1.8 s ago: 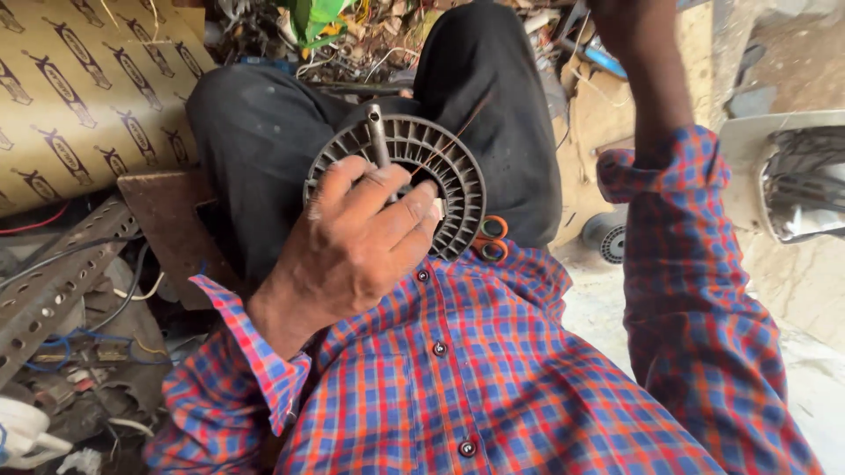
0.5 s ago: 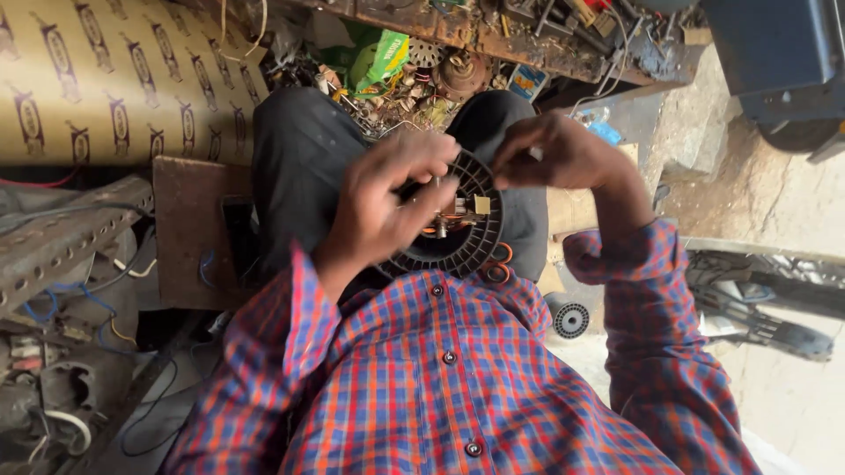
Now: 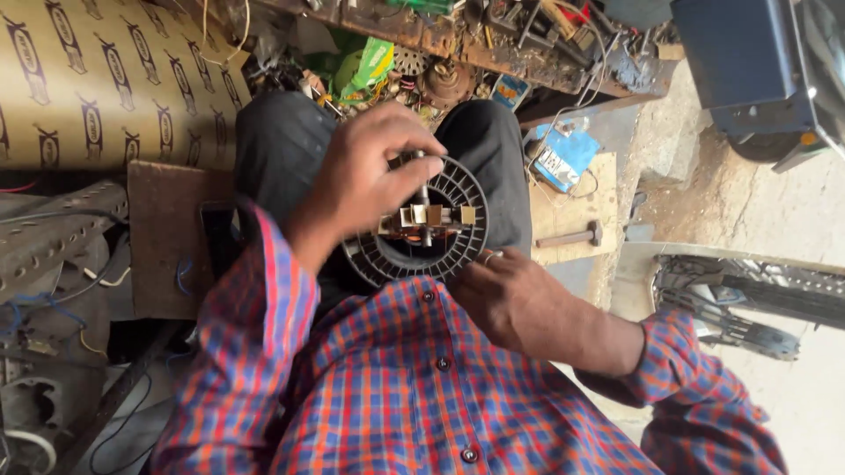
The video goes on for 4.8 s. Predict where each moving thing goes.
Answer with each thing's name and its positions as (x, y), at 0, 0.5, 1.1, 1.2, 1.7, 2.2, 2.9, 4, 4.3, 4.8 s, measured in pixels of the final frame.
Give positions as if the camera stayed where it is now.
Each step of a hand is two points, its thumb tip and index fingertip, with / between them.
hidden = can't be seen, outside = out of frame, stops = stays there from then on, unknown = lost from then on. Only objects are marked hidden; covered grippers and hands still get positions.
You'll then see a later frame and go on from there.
left hand: (447, 177)/(444, 163) (424, 246)/(415, 243) (438, 190)/(436, 187) (447, 279)/(450, 262) (449, 167)/(437, 152) (406, 217)/(402, 215) (435, 191)/(438, 186) (441, 176)/(427, 175) (441, 181)/(430, 172) (464, 176)/(450, 161)
right hand: (472, 297)/(456, 281) (460, 151)/(451, 144) (487, 336)/(455, 303) (457, 256)/(445, 241) (494, 286)/(480, 275) (540, 168)/(544, 164) (467, 328)/(460, 313) (493, 106)/(494, 106) (476, 317)/(482, 307) (519, 143)/(506, 129)

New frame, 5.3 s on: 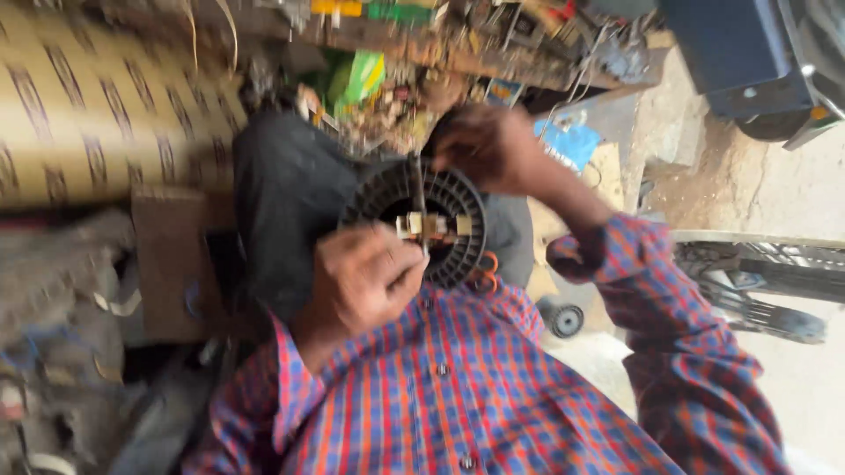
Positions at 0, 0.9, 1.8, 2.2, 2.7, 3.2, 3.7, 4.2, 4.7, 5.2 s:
left hand: (427, 253)/(416, 251) (416, 240)/(410, 236) (453, 183)/(440, 170) (432, 279)/(442, 265) (443, 183)/(423, 175) (426, 269)/(431, 258) (446, 198)/(438, 187) (466, 188)/(449, 177) (408, 245)/(400, 242) (434, 258)/(439, 248)
right hand: (439, 163)/(444, 155) (429, 223)/(435, 199) (504, 138)/(503, 132) (496, 271)/(482, 261) (510, 153)/(515, 147) (447, 238)/(430, 229) (480, 301)/(474, 294) (507, 127)/(506, 114) (455, 154)/(450, 147) (476, 283)/(472, 266)

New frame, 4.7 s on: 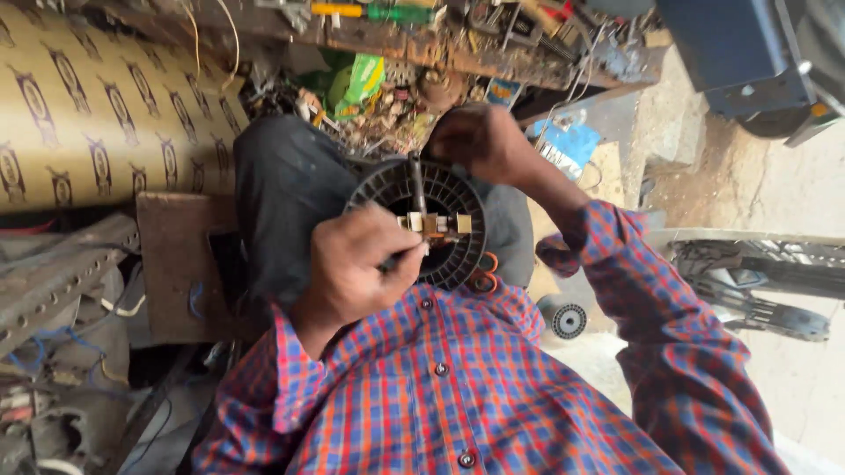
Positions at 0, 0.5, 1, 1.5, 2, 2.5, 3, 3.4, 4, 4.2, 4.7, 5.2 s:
left hand: (409, 244)/(402, 242) (436, 257)/(441, 247) (459, 186)/(448, 174) (472, 187)/(449, 178) (417, 270)/(415, 262) (435, 206)/(429, 199) (455, 181)/(438, 167) (429, 235)/(417, 232) (414, 262)/(413, 254) (442, 196)/(427, 193) (416, 263)/(414, 265) (436, 192)/(431, 183)
right hand: (455, 153)/(450, 147) (477, 282)/(473, 264) (491, 262)/(481, 262) (492, 107)/(505, 107) (450, 181)/(443, 177) (487, 319)/(475, 301) (502, 188)/(492, 185) (464, 139)/(460, 136) (456, 200)/(446, 192) (494, 106)/(496, 99) (461, 200)/(438, 190) (474, 314)/(475, 303)

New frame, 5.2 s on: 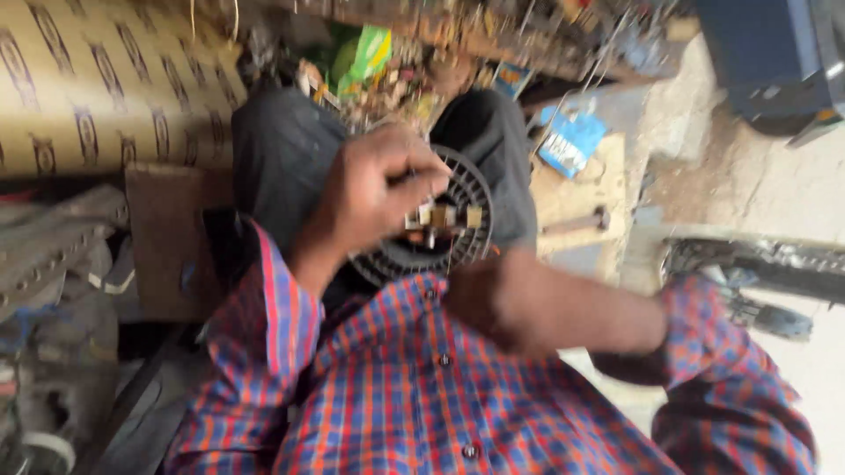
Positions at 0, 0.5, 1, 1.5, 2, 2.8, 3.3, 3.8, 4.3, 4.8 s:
left hand: (444, 182)/(438, 172) (459, 183)/(447, 166) (413, 255)/(415, 247) (439, 178)/(432, 168) (478, 179)/(456, 162) (449, 181)/(444, 165) (424, 219)/(413, 214) (421, 232)/(420, 202) (437, 156)/(421, 155) (430, 267)/(428, 262)
right hand: (474, 307)/(476, 296) (529, 116)/(522, 117) (449, 166)/(444, 160) (480, 317)/(485, 302) (508, 108)/(518, 109) (497, 188)/(485, 180) (464, 156)/(462, 146) (470, 158)/(465, 154) (516, 153)/(532, 158) (451, 233)/(457, 223)

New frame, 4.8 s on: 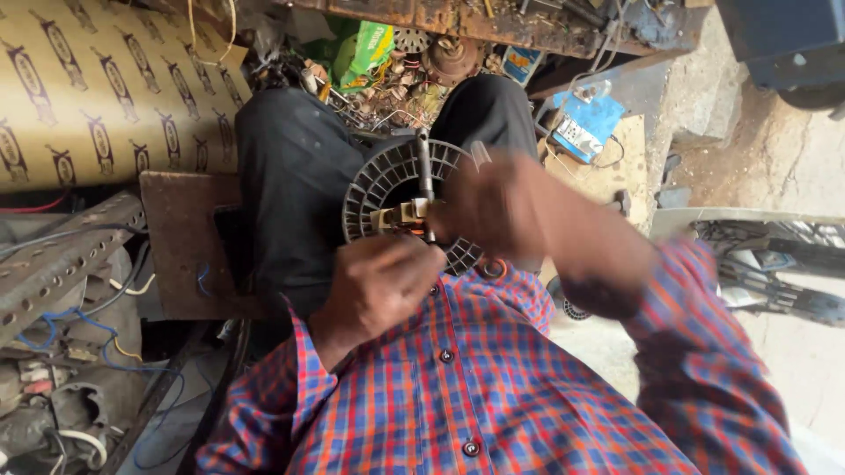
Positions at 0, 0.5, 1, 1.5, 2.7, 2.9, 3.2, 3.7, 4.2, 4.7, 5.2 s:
metal fan stator with shaft: (422, 214) (432, 213) (429, 214) (431, 213) (430, 213) (428, 213) (421, 196) (425, 191) (426, 182) (425, 194) (437, 192)
thin copper wire: hidden hidden hidden hidden (470, 147) (498, 133) hidden hidden hidden hidden hidden
left hand: (435, 261)/(432, 257) (451, 163)/(446, 151) (441, 259)/(435, 246) (474, 152)/(450, 147) (421, 228)/(407, 166) (429, 227)/(412, 163) (423, 211)/(401, 156) (429, 202)/(424, 187) (431, 191)/(425, 179) (422, 204)/(421, 179) (450, 154)/(437, 145)
right hand: (456, 226)/(461, 216) (498, 236)/(468, 226) (489, 217)/(488, 207) (546, 101)/(549, 99) (504, 101)/(508, 95) (581, 48)/(580, 45) (538, 67)/(547, 30) (454, 192)/(462, 178) (456, 183)/(462, 168) (452, 165)/(434, 167) (496, 205)/(478, 198)

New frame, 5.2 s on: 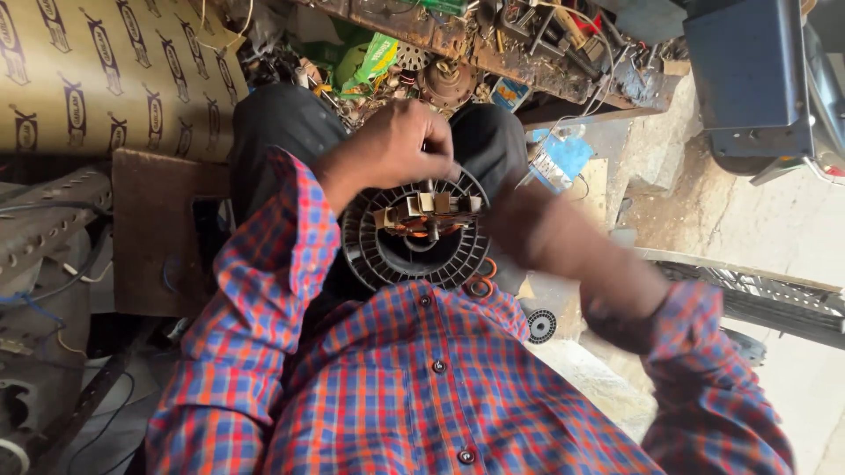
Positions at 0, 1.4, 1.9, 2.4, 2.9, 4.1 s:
left hand: (449, 173)/(436, 163) (438, 185)/(426, 183) (432, 268)/(440, 257) (457, 170)/(444, 158) (455, 240)/(462, 227) (420, 222)/(426, 167)
right hand: (490, 228)/(475, 219) (495, 100)/(492, 91) (474, 252)/(452, 235) (537, 134)/(540, 133) (495, 352)/(467, 305) (684, 179)/(699, 178)

